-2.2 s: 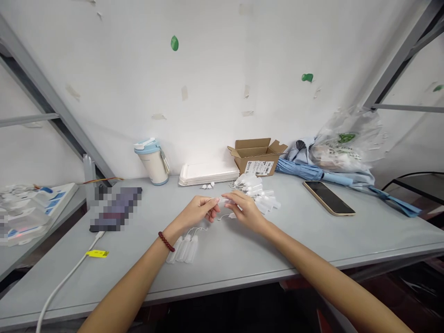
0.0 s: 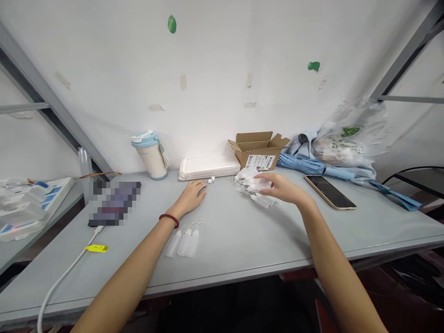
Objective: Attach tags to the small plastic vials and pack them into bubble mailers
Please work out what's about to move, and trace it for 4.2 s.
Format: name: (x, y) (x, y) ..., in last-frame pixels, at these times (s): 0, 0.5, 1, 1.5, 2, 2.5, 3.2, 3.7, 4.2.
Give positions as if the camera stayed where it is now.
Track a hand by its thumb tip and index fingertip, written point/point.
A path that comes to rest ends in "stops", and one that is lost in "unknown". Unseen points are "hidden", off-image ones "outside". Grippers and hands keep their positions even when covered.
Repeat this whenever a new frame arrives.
small translucent plastic vial: (193, 243) (193, 243) (193, 243) (193, 243) (193, 245) (197, 246) (216, 205) (218, 197) (220, 200)
small white vial cap: hidden hidden hidden (200, 188) (204, 189) (206, 190) (213, 196) (212, 189) (216, 195)
left hand: (206, 191)/(209, 186) (205, 191)/(208, 187) (204, 191)/(208, 187) (200, 190)/(204, 186) (204, 191)/(209, 186) (207, 192)/(210, 188) (215, 197)/(215, 195) (217, 195)/(218, 193) (219, 198)/(218, 196)
right hand: (260, 191)/(253, 179) (265, 193)/(259, 181) (265, 195)/(259, 180) (245, 184)/(244, 178) (197, 261)/(190, 246) (197, 257)/(197, 249) (216, 216)/(211, 211) (226, 207)/(218, 215) (228, 201)/(225, 205)

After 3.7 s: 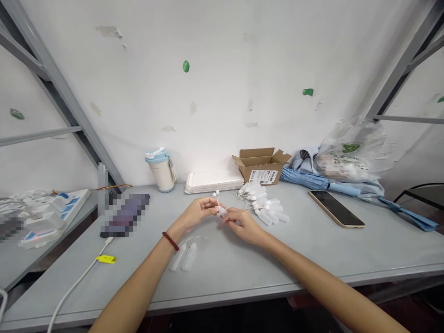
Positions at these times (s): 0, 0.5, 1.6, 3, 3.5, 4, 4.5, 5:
left hand: (221, 209)/(222, 207) (223, 212)/(222, 210) (226, 207)/(222, 217) (225, 209)/(222, 217) (230, 214)/(222, 218) (230, 211)/(223, 221) (230, 211)/(224, 218) (230, 214)/(222, 226)
right hand: (229, 221)/(222, 229) (231, 215)/(228, 219) (231, 208)/(231, 208) (229, 203)/(232, 206) (232, 201)/(236, 208) stops

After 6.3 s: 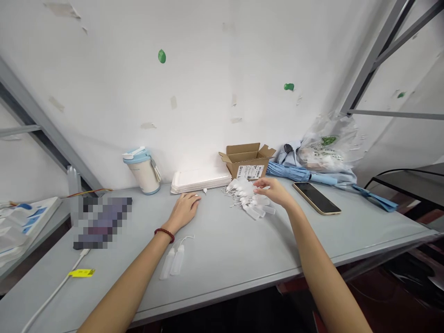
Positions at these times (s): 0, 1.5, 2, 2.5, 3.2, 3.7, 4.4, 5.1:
small translucent plastic vial: (178, 261) (199, 214) (205, 207) (213, 208) (217, 209) (218, 205) (219, 207) (214, 202)
small white vial cap: hidden (196, 200) (199, 201) (204, 209) (208, 208) (210, 206) (210, 207) hidden
left hand: (197, 201)/(202, 199) (195, 200)/(200, 200) (203, 204)/(202, 199) (210, 207)/(211, 210) (213, 207)/(209, 216) (211, 202)/(214, 211) (215, 208)/(213, 214) (211, 203)/(208, 212)
right hand: (254, 190)/(255, 188) (199, 231)/(201, 229) (211, 218)/(212, 216) (218, 207)/(222, 206) (219, 205)/(226, 206) (219, 202)/(228, 205) (220, 205)/(227, 205) (215, 202)/(213, 201)

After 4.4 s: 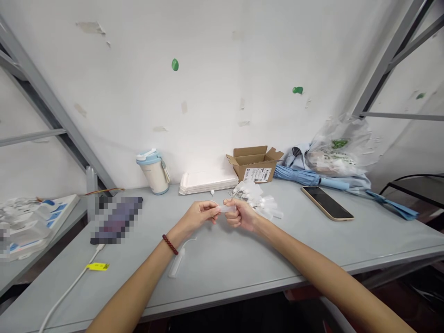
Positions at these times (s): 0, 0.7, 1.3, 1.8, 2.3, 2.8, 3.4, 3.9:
small translucent plastic vial: (227, 209) (221, 204) (221, 208) (221, 210) (223, 212) (249, 182) (251, 186) (252, 187)
left hand: (223, 210)/(221, 215) (219, 204)/(216, 213) (221, 209)/(214, 222) (221, 210)/(212, 223) (223, 216)/(217, 220) (199, 199)/(210, 194) (208, 194)/(211, 197) (202, 197)/(205, 200)
right hand: (227, 206)/(234, 207) (223, 204)/(220, 203) (223, 204)/(227, 211) (221, 205)/(222, 211) (221, 199)/(226, 209) (252, 179)/(249, 178) (254, 184)/(249, 181) (253, 185)/(250, 181)

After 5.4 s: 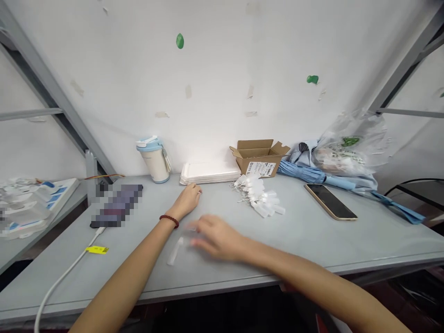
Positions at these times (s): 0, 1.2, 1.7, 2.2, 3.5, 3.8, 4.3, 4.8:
small translucent plastic vial: (176, 251) (211, 197) (216, 195) (220, 195) (220, 199) stops
small white vial cap: hidden (206, 188) (210, 188) (213, 188) (214, 198) (215, 197) hidden hidden
left hand: (198, 193)/(202, 193) (208, 187)/(207, 188) (212, 187)/(211, 186) (214, 187)/(213, 186) (218, 197)/(213, 206) (219, 198)/(215, 205) (219, 194)/(211, 206) (221, 196)/(216, 202)
right hand: (195, 241)/(189, 227) (217, 207)/(211, 210) (218, 197)/(223, 193) (221, 191)/(225, 196) (221, 193)/(227, 198) (222, 192)/(228, 197) (215, 204)/(221, 201) (219, 193)/(223, 209)

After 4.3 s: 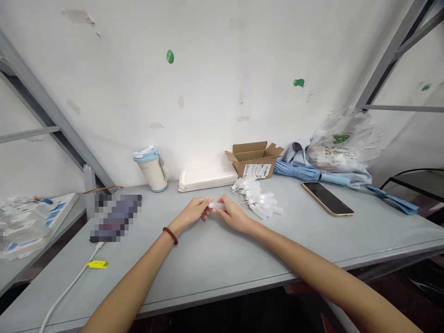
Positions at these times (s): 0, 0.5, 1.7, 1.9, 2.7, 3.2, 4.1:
small translucent plastic vial: (217, 205) (217, 206) (220, 203) (219, 199) (220, 208) (225, 194) (224, 194)
left hand: (218, 199)/(211, 212) (219, 201)/(215, 207) (221, 200)/(217, 212) (218, 194)/(214, 208) (221, 206)/(216, 217) (213, 197)/(212, 204) (213, 195)/(211, 202)
right hand: (214, 209)/(220, 205) (217, 198)/(223, 213) (221, 194)/(222, 201) (218, 199)/(218, 197) (218, 201)/(227, 211) (227, 191)/(226, 196) (225, 194)/(223, 193)

